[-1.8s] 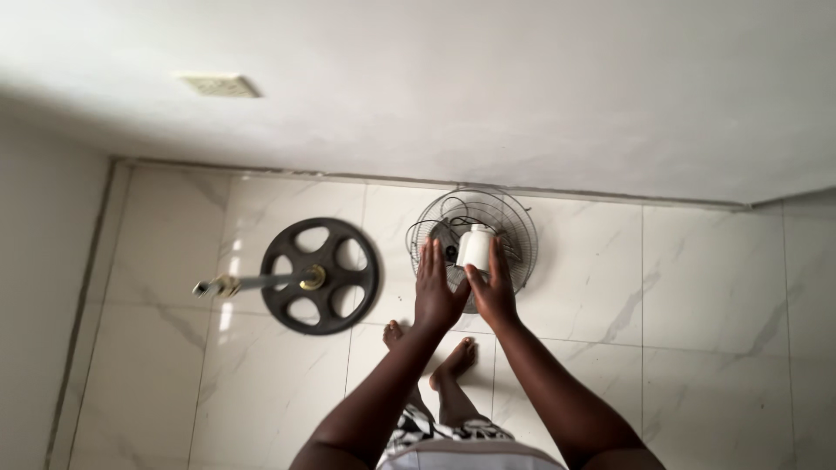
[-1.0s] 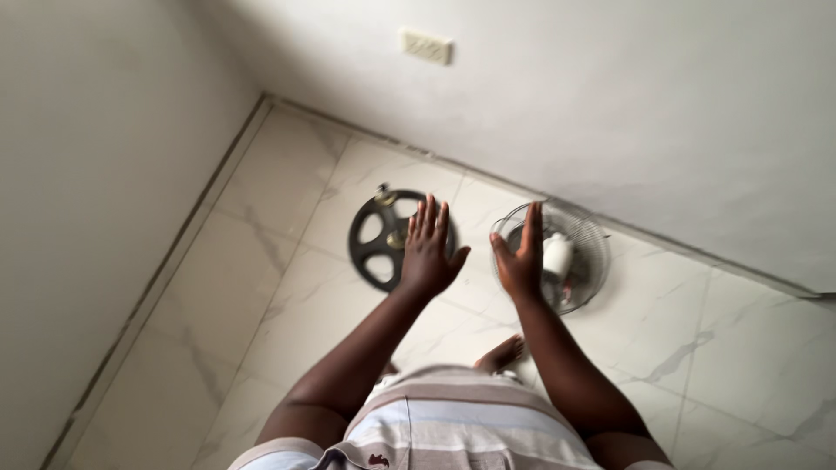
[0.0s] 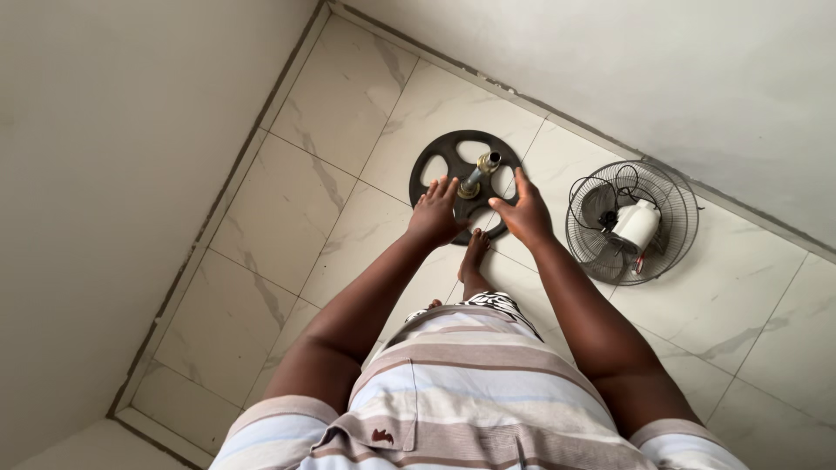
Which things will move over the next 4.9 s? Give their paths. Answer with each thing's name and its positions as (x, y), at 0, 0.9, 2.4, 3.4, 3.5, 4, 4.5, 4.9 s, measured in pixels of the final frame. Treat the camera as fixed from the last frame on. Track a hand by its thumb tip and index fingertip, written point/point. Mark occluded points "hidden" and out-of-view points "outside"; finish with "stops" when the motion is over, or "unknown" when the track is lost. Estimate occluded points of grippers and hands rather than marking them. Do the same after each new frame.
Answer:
brass locking collar: (486, 164) (463, 184) hidden hidden hidden hidden hidden hidden
chrome inner tube of the fan stand: (494, 158) (461, 175) hidden hidden hidden hidden hidden hidden
left hand: (470, 226)/(454, 178) (448, 213)/(446, 178) (470, 195)/(480, 179) (481, 178)/(482, 166) (480, 184)/(481, 172) (475, 186)/(484, 177) (482, 166)/(482, 163) (473, 183)/(487, 154)
right hand: (489, 201)/(521, 166) (457, 190)/(467, 178) (456, 173)/(467, 165) (463, 162)/(471, 161) (463, 161)/(470, 158) (466, 158)/(476, 160) (470, 150)/(478, 156) (463, 153)/(475, 156)

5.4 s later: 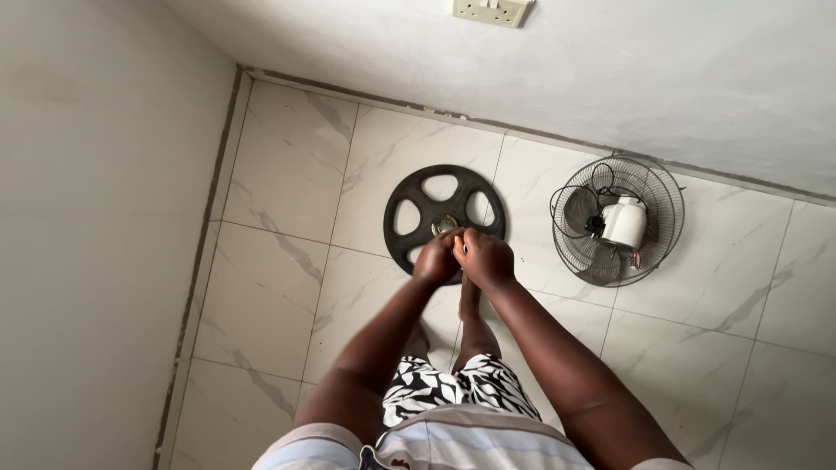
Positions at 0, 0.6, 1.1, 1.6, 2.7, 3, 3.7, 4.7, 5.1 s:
left hand: (464, 249)/(467, 230) (461, 260)/(465, 237) (464, 260)/(466, 234) (465, 260)/(462, 224) (454, 261)/(449, 241) (460, 264)/(455, 237) (454, 265)/(454, 243) (460, 267)/(459, 231) (464, 272)/(457, 238)
right hand: (456, 238)/(470, 242) (462, 261)/(479, 234) (459, 258)/(466, 235) (456, 255)/(467, 233) (457, 257)/(465, 235) (455, 258)/(470, 234) (459, 260)/(469, 235) (469, 257)/(471, 231) (456, 254)/(472, 236)

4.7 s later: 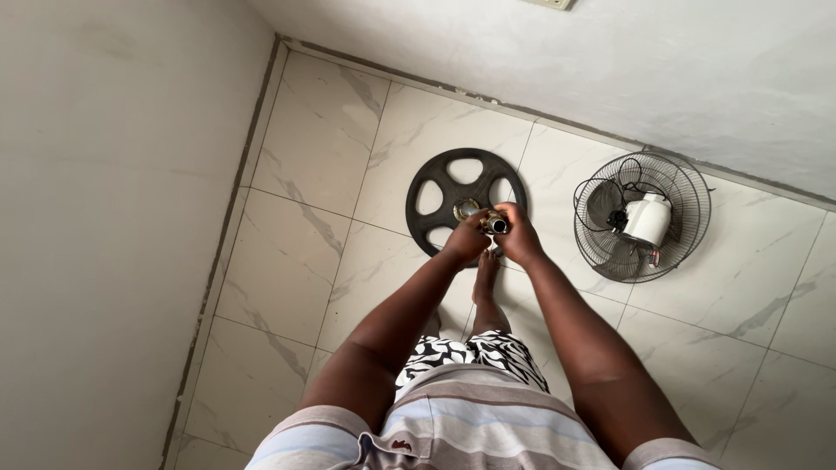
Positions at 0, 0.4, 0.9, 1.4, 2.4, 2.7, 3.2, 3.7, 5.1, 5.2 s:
brass locking collar: (492, 223) (491, 217) (489, 222) (488, 217) (497, 217) (473, 244) (465, 249) (465, 247) (527, 248) (529, 245)
chrome inner tube of the fan stand: (499, 226) (499, 221) (495, 225) (495, 219) (495, 214) (495, 212) (498, 210) (497, 217) (532, 208) (535, 205)
left hand: (485, 242)/(486, 207) (489, 247)/(483, 214) (485, 215)/(474, 213) (484, 209)/(489, 224) (476, 206)/(487, 209) (484, 257)/(484, 238) (476, 257)/(472, 240) (473, 258)/(469, 240) (528, 269)/(524, 244) (532, 267)/(531, 245)
right hand: (494, 234)/(499, 208) (482, 229)/(499, 213) (483, 233)/(497, 210) (492, 228)/(486, 205) (492, 231)/(507, 213) (477, 262)/(483, 242) (484, 214)/(499, 201) (503, 227)/(494, 217) (497, 213)/(490, 197) (508, 204)/(497, 189)

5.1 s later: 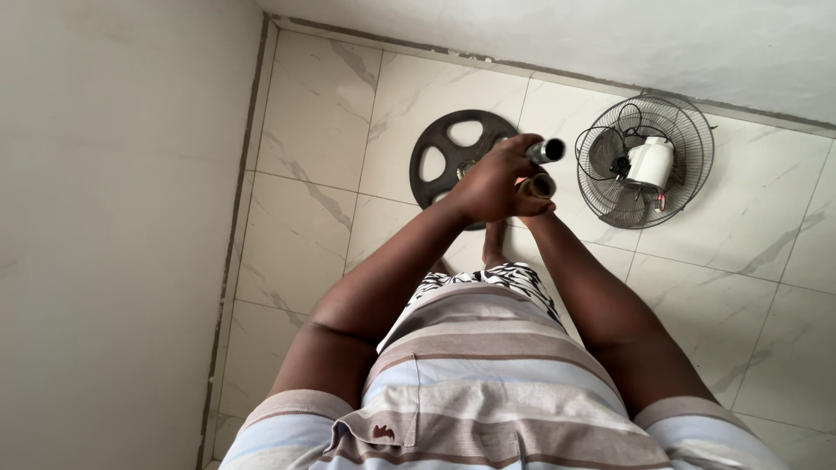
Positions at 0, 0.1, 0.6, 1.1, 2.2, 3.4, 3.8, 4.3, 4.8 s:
brass locking collar: (538, 188) (541, 184) (529, 179) (517, 160) (509, 133) (522, 187) (511, 236) (588, 259) (692, 328)
chrome inner tube of the fan stand: (541, 153) (544, 148) (547, 148) (545, 144) (536, 143) (561, 122) stops
left hand: (541, 209)/(535, 185) (545, 205)/(542, 185) (539, 203)/(548, 166) (530, 180)/(531, 156) (485, 113)/(509, 133) (513, 195)/(506, 163) (505, 230)/(501, 213) (576, 265)/(573, 250) (698, 339)/(687, 318)
right hand: (505, 168)/(497, 154) (516, 158)/(503, 144) (518, 154)/(511, 151) (503, 163)/(507, 146) (503, 171)/(502, 157) (548, 199)/(532, 185) (520, 234)/(515, 228) (601, 266)/(594, 256) (695, 340)/(693, 316)

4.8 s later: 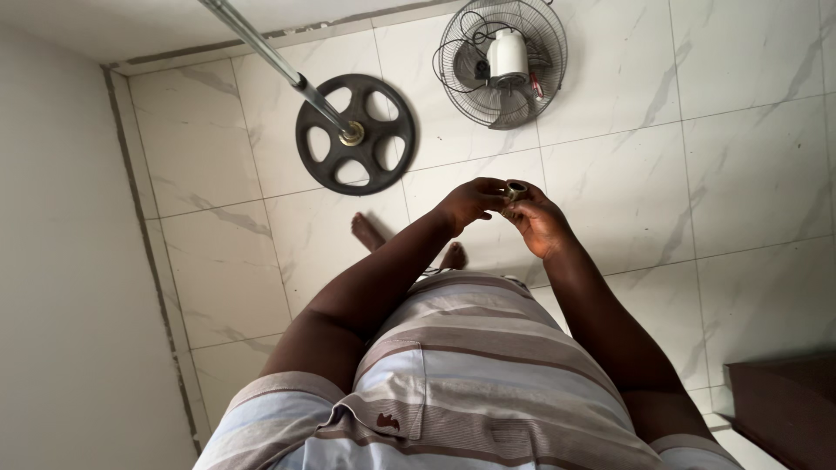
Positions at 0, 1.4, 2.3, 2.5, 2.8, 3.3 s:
brass locking collar: (515, 195) (501, 126) (482, 145) (485, 146) (482, 146) (480, 129)
left hand: (507, 201)/(507, 188) (474, 115)/(475, 113) (468, 145)/(465, 142) (463, 150)/(459, 146) (464, 149)/(462, 144) (465, 146)/(457, 123)
right hand: (513, 204)/(511, 184) (506, 123)/(512, 118) (485, 143)/(486, 136) (488, 143)/(488, 138) (479, 149)/(485, 143) (467, 154)/(479, 130)

